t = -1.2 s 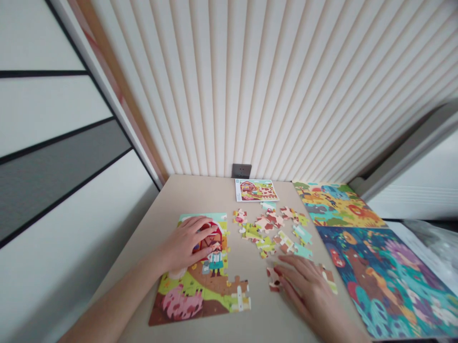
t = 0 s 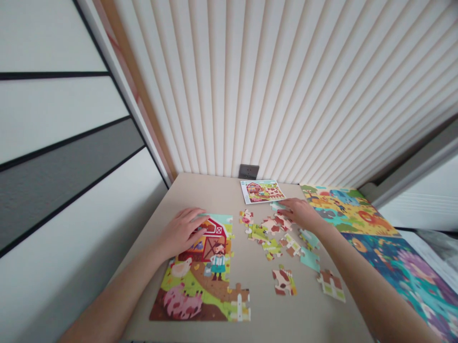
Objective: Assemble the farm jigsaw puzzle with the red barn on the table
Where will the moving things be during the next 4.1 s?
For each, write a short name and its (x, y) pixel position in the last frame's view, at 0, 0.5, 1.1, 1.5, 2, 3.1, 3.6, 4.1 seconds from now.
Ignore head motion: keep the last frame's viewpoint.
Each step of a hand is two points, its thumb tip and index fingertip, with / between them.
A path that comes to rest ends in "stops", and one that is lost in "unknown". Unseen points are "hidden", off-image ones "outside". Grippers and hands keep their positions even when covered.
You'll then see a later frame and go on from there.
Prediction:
green grass puzzle piece: (257, 232) (257, 232) (257, 232) (256, 232) (244, 222) (248, 214) (256, 232) (256, 232)
left hand: (205, 229)/(211, 220) (210, 238)/(217, 229) (209, 238)/(217, 230) (208, 240)/(215, 230) stops
right hand: (280, 210)/(277, 205) (293, 212)/(288, 204) (273, 222)/(269, 216) (259, 242)/(255, 227) (247, 218)/(243, 210) (252, 207)/(251, 205) (291, 219)/(286, 217) (325, 261)/(317, 256)

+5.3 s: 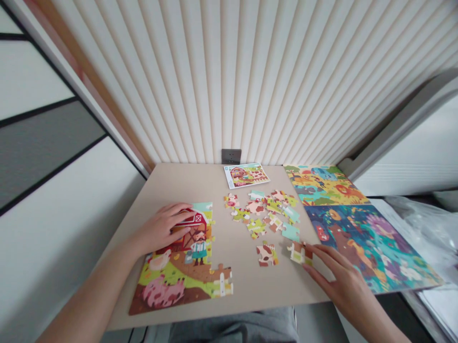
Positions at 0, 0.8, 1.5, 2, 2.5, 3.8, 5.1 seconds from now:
fence corner puzzle piece: (299, 253) (223, 257) (222, 258) (222, 258) (237, 266) (238, 280) (245, 279)
left hand: (189, 228)/(196, 218) (191, 228)/(198, 219) (191, 229)/(198, 219) (191, 228)/(198, 218) (190, 228)/(198, 218) (223, 302)/(239, 283) (223, 298)/(236, 285)
right hand: (310, 266)/(305, 249) (230, 264)/(220, 253) (229, 265)/(220, 254) (230, 264)/(221, 253) (248, 275)/(238, 257) (253, 289)/(239, 279) (276, 234)/(273, 224)

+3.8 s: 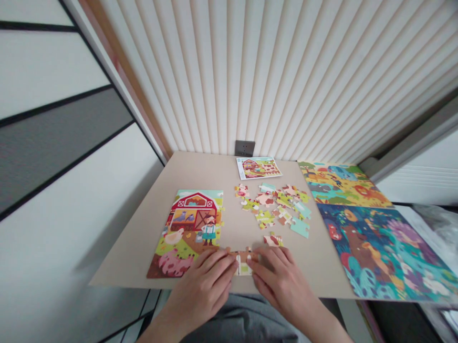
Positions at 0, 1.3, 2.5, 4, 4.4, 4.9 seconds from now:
left hand: (228, 279)/(244, 265) (228, 276)/(242, 266) (229, 277)/(242, 265) (225, 277)/(241, 267) (225, 280)/(238, 267) (220, 290)/(231, 277)
right hand: (257, 273)/(245, 262) (284, 226)/(282, 217) (254, 272)/(247, 263) (245, 273)/(238, 263) (250, 272)/(239, 263) (253, 270)/(241, 266)

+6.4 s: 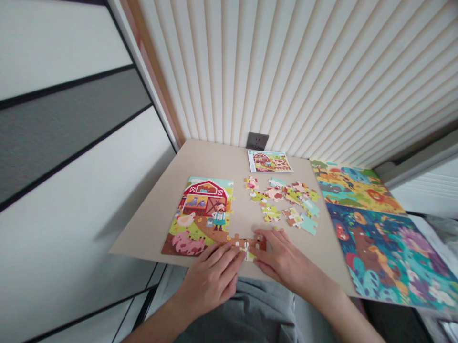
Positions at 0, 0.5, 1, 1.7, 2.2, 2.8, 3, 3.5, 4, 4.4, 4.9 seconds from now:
fence corner puzzle piece: (255, 247) (255, 248) (255, 248) (257, 250) (257, 249) (264, 245) (279, 242) (305, 245) (308, 244) stops
left hand: (236, 273)/(246, 255) (236, 273)/(245, 256) (238, 271)/(246, 250) (237, 272)/(245, 248) (237, 272)/(245, 248) (238, 273)/(242, 251) (238, 272)/(242, 252) (196, 257)/(204, 241) (204, 267)/(213, 242) (197, 264)/(205, 239) (178, 241)/(182, 219)
right hand: (259, 262)/(252, 252) (259, 260)/(249, 251) (258, 258)/(247, 252) (265, 261)/(257, 245) (267, 261)/(261, 241) (276, 257)/(269, 241) (292, 256)/(287, 239) (314, 260)/(311, 242) (318, 259)/(312, 241) (314, 247)/(306, 235) (293, 224)/(290, 203)

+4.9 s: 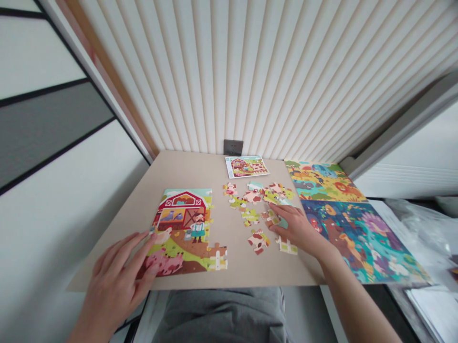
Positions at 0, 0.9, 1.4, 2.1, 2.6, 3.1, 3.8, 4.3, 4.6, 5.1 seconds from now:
fence corner puzzle piece: (287, 245) (287, 245) (287, 245) (286, 245) (262, 244) (257, 256) (256, 257) (255, 258) (247, 257) (255, 255)
fence edge puzzle piece: (270, 218) (236, 255) (228, 259) (237, 258) stops
brown-spotted cow puzzle piece: (258, 241) (258, 241) (258, 241) (258, 241) (258, 241) (258, 241) (258, 241) (258, 241) (258, 241) (268, 222)
left hand: (153, 262)/(156, 237) (210, 276)/(222, 261) (217, 278)/(227, 263) (217, 279)/(226, 265) (217, 282)/(225, 270) (141, 249)/(144, 229) (150, 247)/(155, 227) stops
right hand: (273, 224)/(268, 204) (245, 247)/(242, 241) (238, 258)/(235, 251) (284, 254)/(286, 235) (262, 251)/(261, 229) (257, 265)/(253, 242) (254, 264)/(250, 238) (251, 261)/(246, 239) (249, 264)/(243, 248) (273, 232)/(270, 216)

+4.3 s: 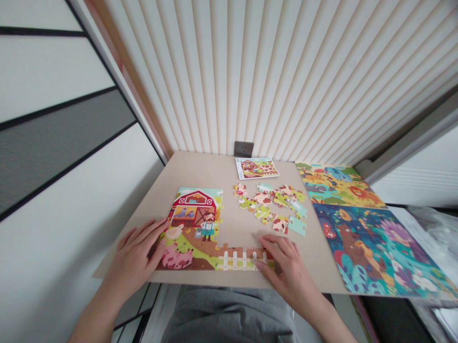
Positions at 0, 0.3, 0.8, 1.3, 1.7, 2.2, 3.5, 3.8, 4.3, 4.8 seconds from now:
green grass puzzle piece: (248, 203) (248, 203) (248, 203) (248, 203) (246, 202) (241, 224) (238, 226) (239, 224) (239, 222) (253, 204)
left hand: (164, 243)/(168, 224) (164, 244)/(168, 224) (162, 241)/(168, 224) (170, 230)/(175, 215) stops
right hand: (261, 262)/(256, 240) (258, 266)/(253, 249) (283, 234)/(280, 218) (266, 224)/(265, 209) (252, 212)/(247, 199) (241, 233)/(240, 211) (244, 232)/(234, 218) (243, 229)/(237, 213) (243, 228)/(237, 213) (259, 210)/(256, 199)

